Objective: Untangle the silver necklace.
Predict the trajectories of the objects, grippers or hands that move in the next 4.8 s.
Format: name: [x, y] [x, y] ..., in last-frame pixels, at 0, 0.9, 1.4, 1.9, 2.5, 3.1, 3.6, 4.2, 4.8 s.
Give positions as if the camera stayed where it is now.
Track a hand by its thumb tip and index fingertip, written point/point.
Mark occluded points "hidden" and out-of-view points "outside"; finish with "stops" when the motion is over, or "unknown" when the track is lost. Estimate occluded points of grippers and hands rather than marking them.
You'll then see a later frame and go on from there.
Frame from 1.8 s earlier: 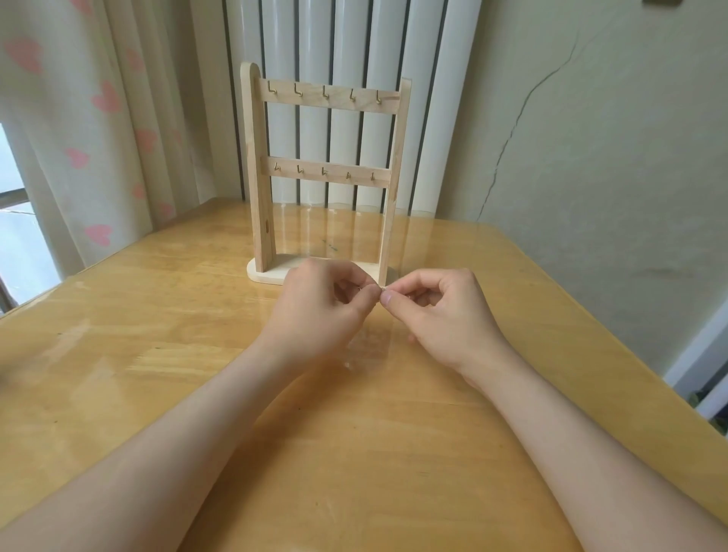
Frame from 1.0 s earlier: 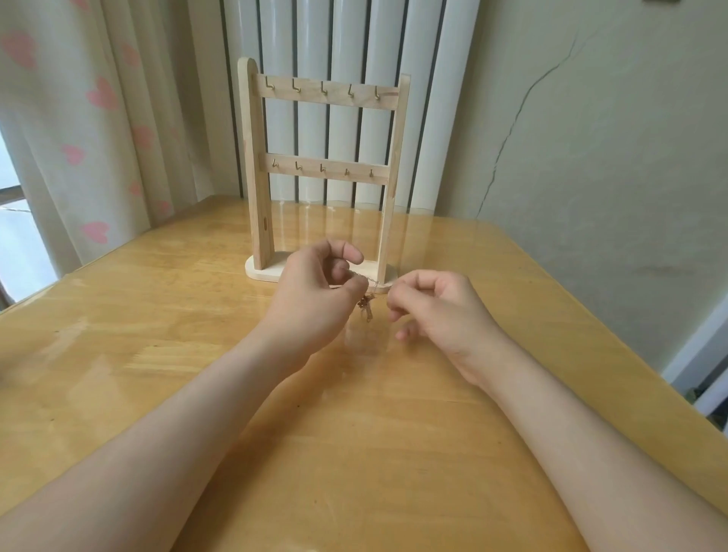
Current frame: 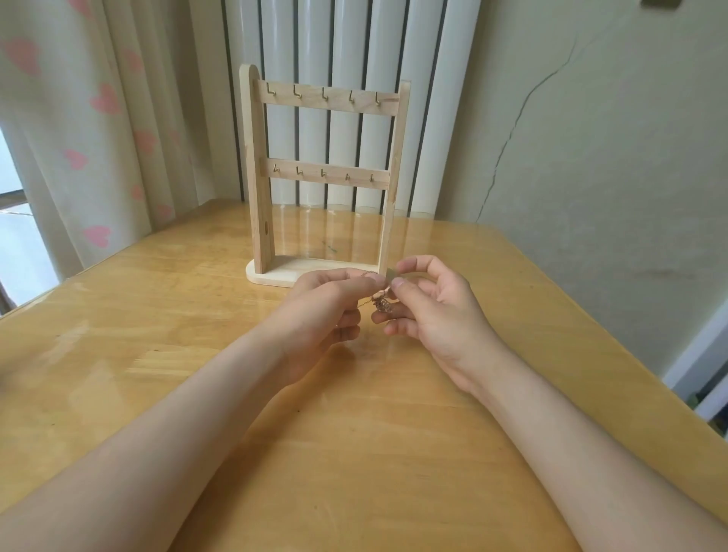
silver necklace: [381, 299] [369, 287] [378, 295] [384, 296] [382, 302] [402, 301] [382, 306] [379, 323] [385, 302]
left hand: [380, 283]/[388, 291] [348, 273]/[334, 286] [354, 280]/[354, 300] [377, 288]/[382, 302] [375, 297]/[375, 305] [379, 308]/[380, 306] [372, 300]/[372, 312] [373, 324]/[365, 331] [376, 302]/[372, 304]
right hand: [395, 281]/[395, 273] [392, 295]/[401, 276] [402, 295]/[399, 286] [403, 292]/[385, 289] [404, 293]/[385, 296] [419, 280]/[400, 282] [403, 293]/[387, 296] [391, 307]/[383, 316] [395, 301]/[387, 311]

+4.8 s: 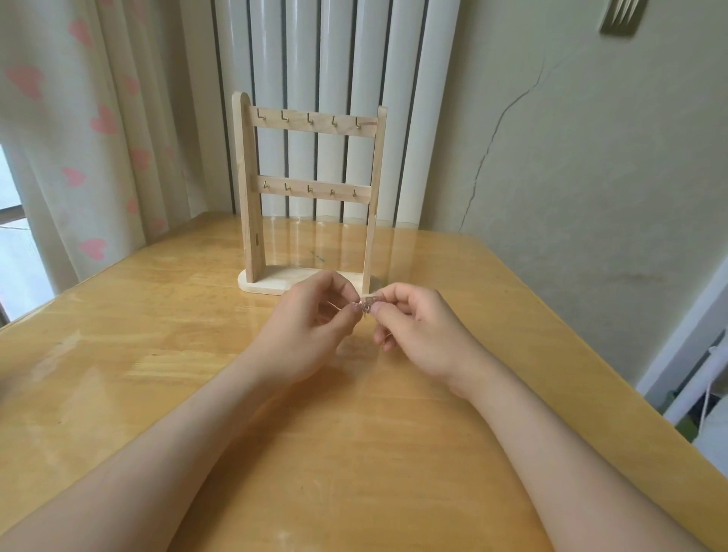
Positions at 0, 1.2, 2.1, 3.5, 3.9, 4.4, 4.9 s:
left hand: [358, 306]/[354, 308] [338, 335]/[331, 331] [358, 298]/[363, 311] [367, 301]/[369, 316] [362, 296]/[361, 326] [364, 304]/[362, 312] [361, 302]/[355, 332]
right hand: [375, 305]/[368, 314] [372, 294]/[376, 291] [372, 307]/[360, 305] [372, 316]/[376, 323] [371, 309]/[357, 294] [378, 301]/[369, 300] [377, 302]/[376, 311]

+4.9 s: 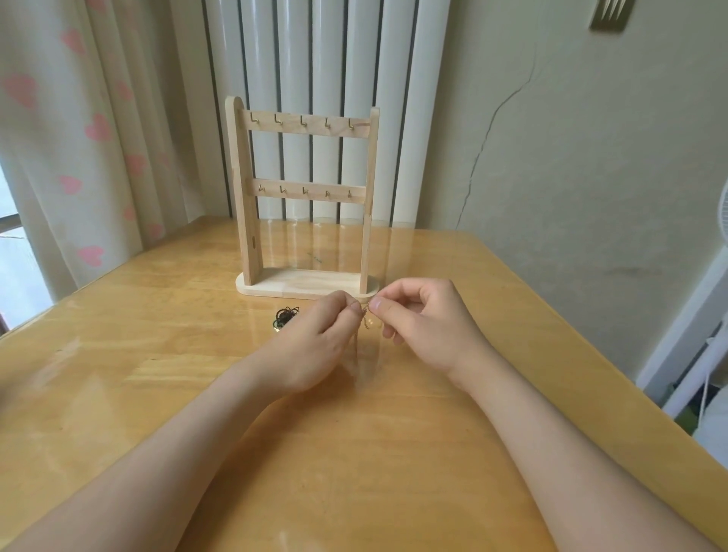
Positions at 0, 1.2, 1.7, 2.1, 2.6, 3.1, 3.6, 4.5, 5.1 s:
left hand: [358, 302]/[353, 331] [361, 313]/[360, 323] [361, 313]/[363, 323] [361, 310]/[363, 325] [361, 304]/[360, 311] [358, 298]/[361, 306] [359, 293]/[363, 296] [352, 293]/[357, 300] [362, 285]/[354, 320]
right hand: [374, 302]/[373, 310] [373, 300]/[372, 305] [374, 300]/[372, 306] [373, 301]/[370, 307] [377, 297]/[376, 304] [378, 288]/[377, 294] [368, 305]/[374, 297] [369, 309]/[365, 300] [363, 318]/[364, 324]

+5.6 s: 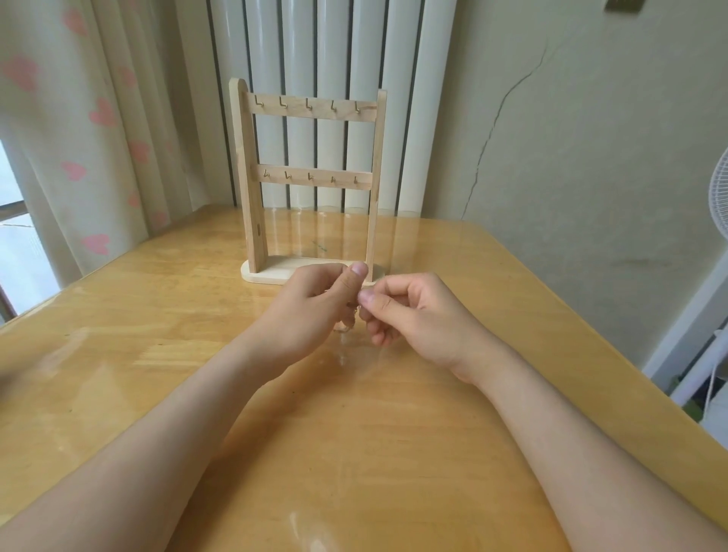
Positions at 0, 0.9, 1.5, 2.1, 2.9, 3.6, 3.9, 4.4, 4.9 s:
silver necklace: [358, 300] [359, 291] [364, 292] [366, 301] [365, 306] [377, 311] stops
left hand: [366, 261]/[358, 311] [355, 270]/[355, 273] [351, 276]/[362, 264] [357, 279]/[360, 286] [362, 285]/[363, 290] [372, 310]/[376, 291] [367, 306]/[370, 286] [359, 317]/[369, 298] [352, 306]/[371, 310]
right hand: [363, 295]/[365, 320] [384, 279]/[369, 288] [387, 273]/[378, 277] [391, 289]/[372, 295] [370, 307]/[370, 312] [383, 301]/[383, 313] [380, 303]/[378, 311] [380, 304]/[380, 313] [389, 298]/[385, 308]

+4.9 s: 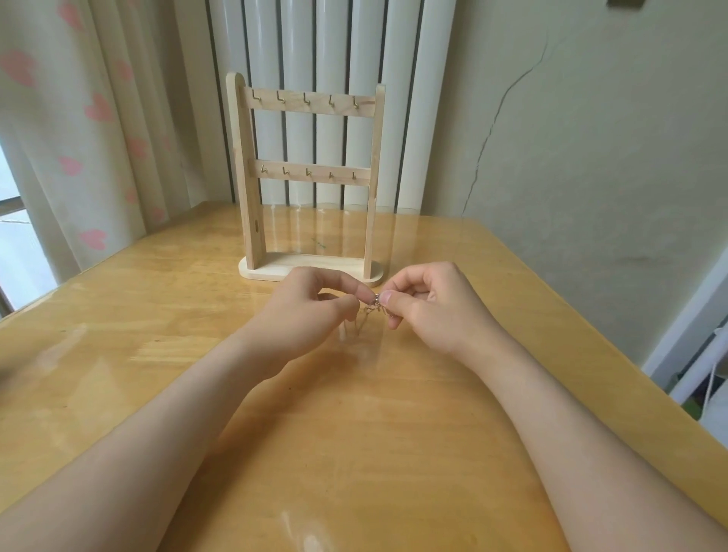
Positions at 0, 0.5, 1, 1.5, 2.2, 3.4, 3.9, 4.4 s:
silver necklace: [373, 306] [371, 304] [369, 296] [364, 300] [365, 301] [371, 294] [363, 290] [373, 309]
left hand: [349, 303]/[368, 306] [365, 290]/[362, 307] [360, 276]/[358, 303] [360, 281]/[363, 310] [352, 321]/[351, 313] [366, 286]/[364, 299] [351, 282]/[352, 308] [358, 321]/[345, 317]
right hand: [387, 294]/[382, 304] [385, 294]/[383, 304] [378, 284]/[374, 297] [367, 299]/[361, 291] [376, 292]/[372, 305] [375, 283]/[372, 293] [379, 279]/[375, 286] [372, 290]/[374, 303]

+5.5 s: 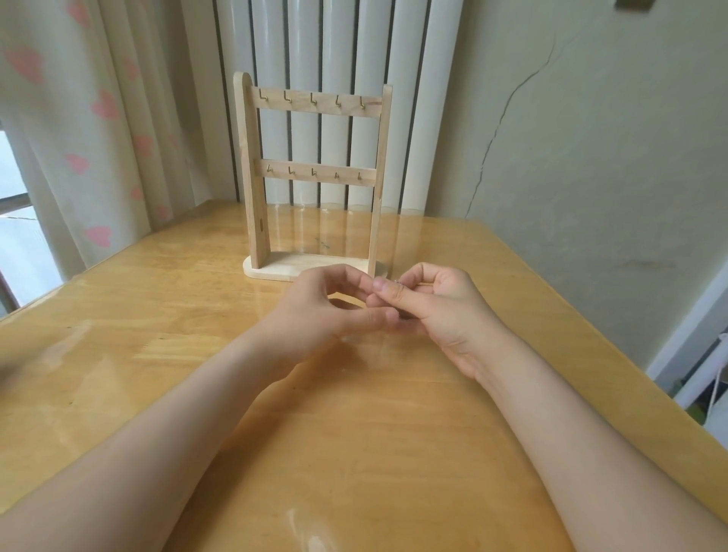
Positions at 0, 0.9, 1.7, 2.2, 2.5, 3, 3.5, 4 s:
silver necklace: [381, 303] [377, 293] [374, 304] [375, 304] [365, 291] [377, 291] [379, 291] [387, 294]
left hand: [394, 318]/[378, 300] [366, 276]/[382, 299] [364, 280]/[369, 318] [354, 264]/[342, 300] [354, 277]/[331, 266] [367, 285]/[338, 282] [370, 271]/[376, 302] [380, 297]/[377, 306]
right hand: [376, 285]/[395, 289] [385, 283]/[386, 275] [379, 310]/[381, 310] [386, 294]/[389, 299] [375, 298]/[370, 303] [386, 280]/[383, 292] [384, 277]/[374, 300] [384, 274]/[375, 299]

